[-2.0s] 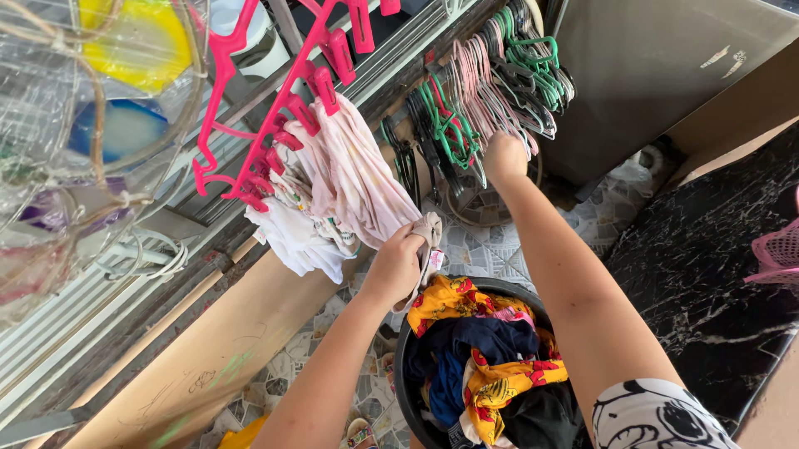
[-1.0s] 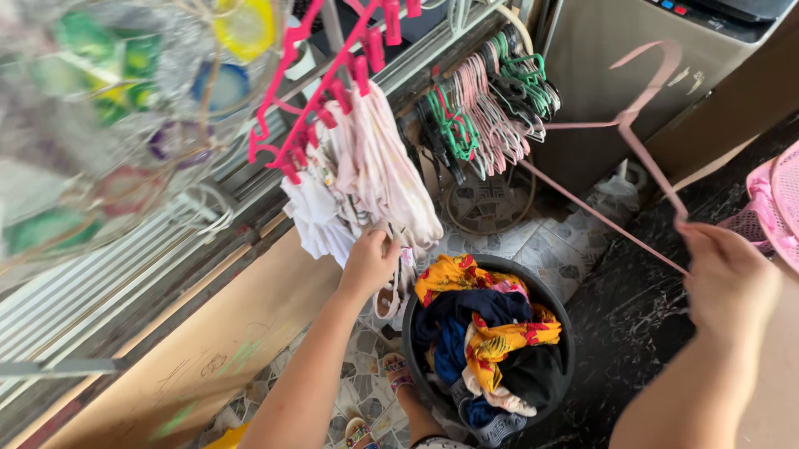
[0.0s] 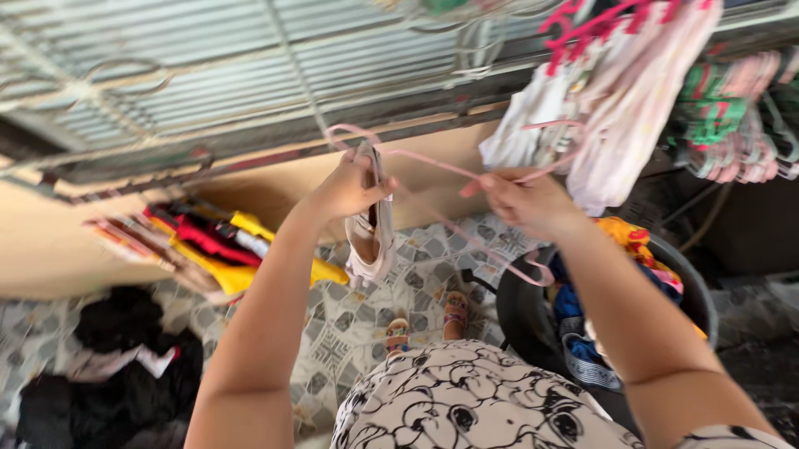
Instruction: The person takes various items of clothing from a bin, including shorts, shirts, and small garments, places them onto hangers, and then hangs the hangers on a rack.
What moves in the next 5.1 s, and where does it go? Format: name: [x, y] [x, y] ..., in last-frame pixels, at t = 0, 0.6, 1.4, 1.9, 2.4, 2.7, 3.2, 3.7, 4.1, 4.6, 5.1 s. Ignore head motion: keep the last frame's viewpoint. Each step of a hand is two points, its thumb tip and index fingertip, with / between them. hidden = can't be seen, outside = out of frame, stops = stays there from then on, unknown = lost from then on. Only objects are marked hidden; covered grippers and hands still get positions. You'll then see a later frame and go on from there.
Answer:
beige T-shirt: [370, 224] [375, 218] [482, 203] [466, 259] [393, 243] [409, 227] [367, 219] [381, 245] [393, 231] [272, 212] [278, 228]
pink plastic hanger: [468, 193] [431, 218] [525, 126] [491, 170] [424, 173] [393, 157] [346, 139] [334, 190] [297, 201] [219, 182] [226, 197]
left hand: [390, 178]/[374, 168] [406, 209]/[414, 195] [439, 273]/[453, 212] [365, 173]/[337, 144] [276, 191]/[261, 176] [312, 197]/[307, 193] [279, 206]/[268, 202] [294, 251]/[302, 241] [311, 267]/[296, 237] [284, 264]/[282, 242] [286, 265]/[285, 242]
right hand: [481, 179]/[466, 193] [412, 194]/[408, 204] [522, 119]/[521, 132] [469, 184]/[453, 187] [426, 171]/[420, 171] [430, 148]/[420, 151] [465, 131]/[466, 129] [463, 197]/[478, 191] [396, 198]/[412, 191] [292, 198]/[296, 196] [312, 239]/[313, 233]

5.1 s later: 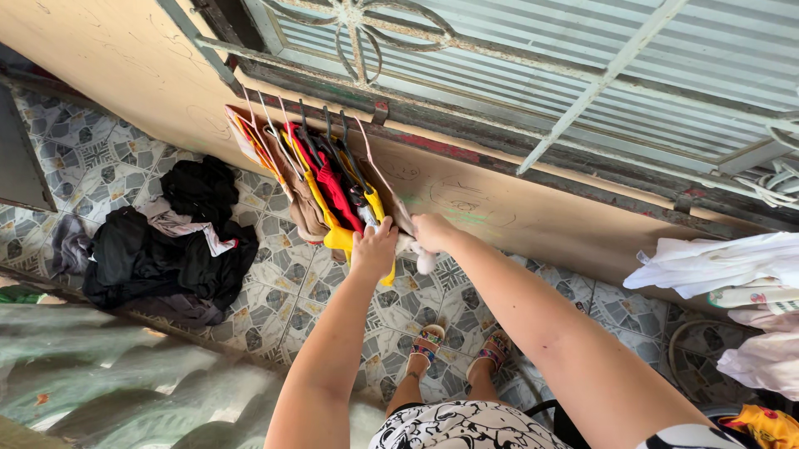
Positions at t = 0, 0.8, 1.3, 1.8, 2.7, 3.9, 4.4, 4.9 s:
beige T-shirt: [393, 210] [416, 224] stops
pink plastic hanger: [372, 162] [410, 172] stops
yellow and red printed pants: [764, 424] [764, 424] outside outside [660, 417] [739, 438] [640, 411] outside
left hand: [384, 252]/[394, 228] [544, 344]/[549, 314] [646, 433]/[667, 412] [618, 431]/[644, 411] outside outside [635, 404]/[638, 400] [683, 436]/[706, 426]
right hand: [416, 234]/[417, 227] [641, 356]/[629, 330] outside outside [732, 426]/[733, 433] outside outside outside

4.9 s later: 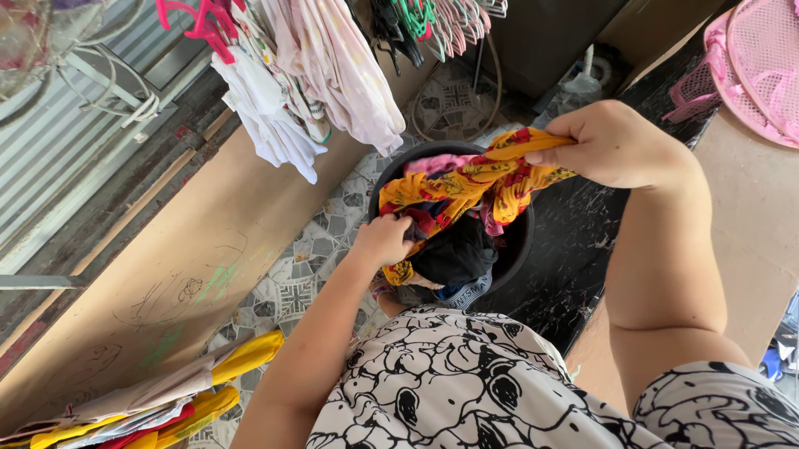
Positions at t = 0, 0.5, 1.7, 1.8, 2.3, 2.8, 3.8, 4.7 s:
yellow and red printed pants: [474, 181] [423, 207] [28, 426] outside [118, 322] [268, 301] [230, 320] [237, 282]
navy blue garment: [422, 218] hidden [467, 188] [467, 184] [435, 229] stops
left hand: [408, 240]/[410, 214] [444, 216]/[454, 185] outside outside outside/[41, 263] [199, 310]/[192, 296] [297, 301]/[287, 281] [283, 284]/[267, 279]
right hand: [540, 162]/[551, 155] [476, 148]/[457, 128] [430, 199]/[416, 188] [435, 198]/[418, 184] [240, 325]/[205, 311] [200, 281]/[179, 275] [203, 296]/[184, 295] [190, 281]/[166, 272]

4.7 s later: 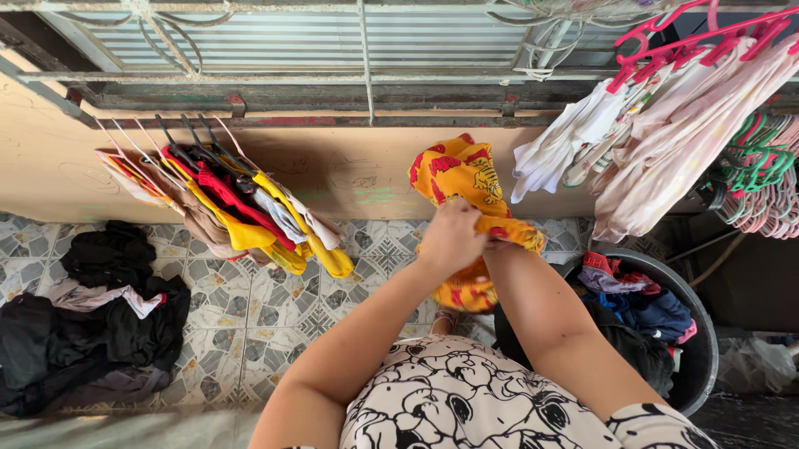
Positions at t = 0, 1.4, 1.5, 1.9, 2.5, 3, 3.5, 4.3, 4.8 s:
yellow and red printed pants: [464, 200] [414, 240] [393, 235] [407, 230] [351, 263] [396, 230] [435, 223] [418, 219] [450, 231]
left hand: [483, 230]/[479, 217] [366, 181]/[367, 195] [316, 185]/[323, 196] [304, 203]/[319, 208] [346, 202]/[361, 218] [372, 179]/[393, 191] [420, 243]/[411, 252] [454, 195]/[454, 175] [447, 249]/[445, 215]
right hand: [446, 170]/[442, 151] [432, 219]/[419, 201] [474, 208]/[460, 194] [527, 167]/[519, 166] [559, 383]/[500, 386] [407, 252]/[406, 237] [450, 157]/[445, 165] [452, 219]/[447, 206] [413, 185]/[404, 170]

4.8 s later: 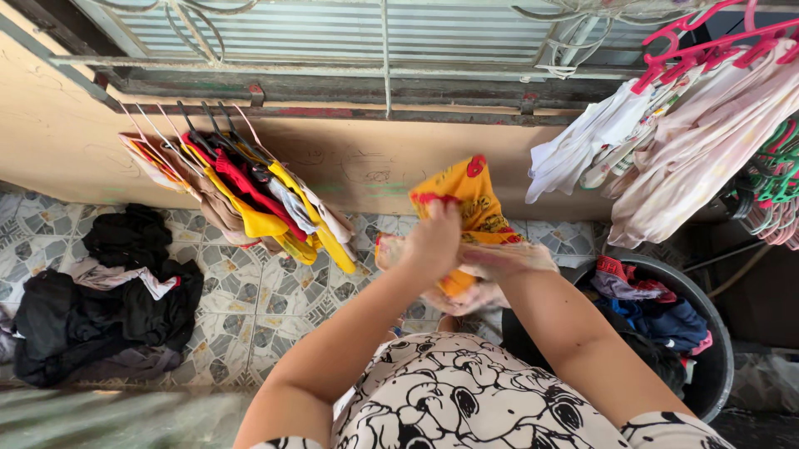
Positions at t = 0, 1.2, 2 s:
yellow and red printed pants: [464, 231] [480, 220] [411, 216]
left hand: [461, 248]/[461, 215] [531, 244]/[538, 255] [266, 167]/[283, 170]
right hand: [429, 183]/[421, 168] [441, 202]/[434, 183] [583, 188]/[573, 184]

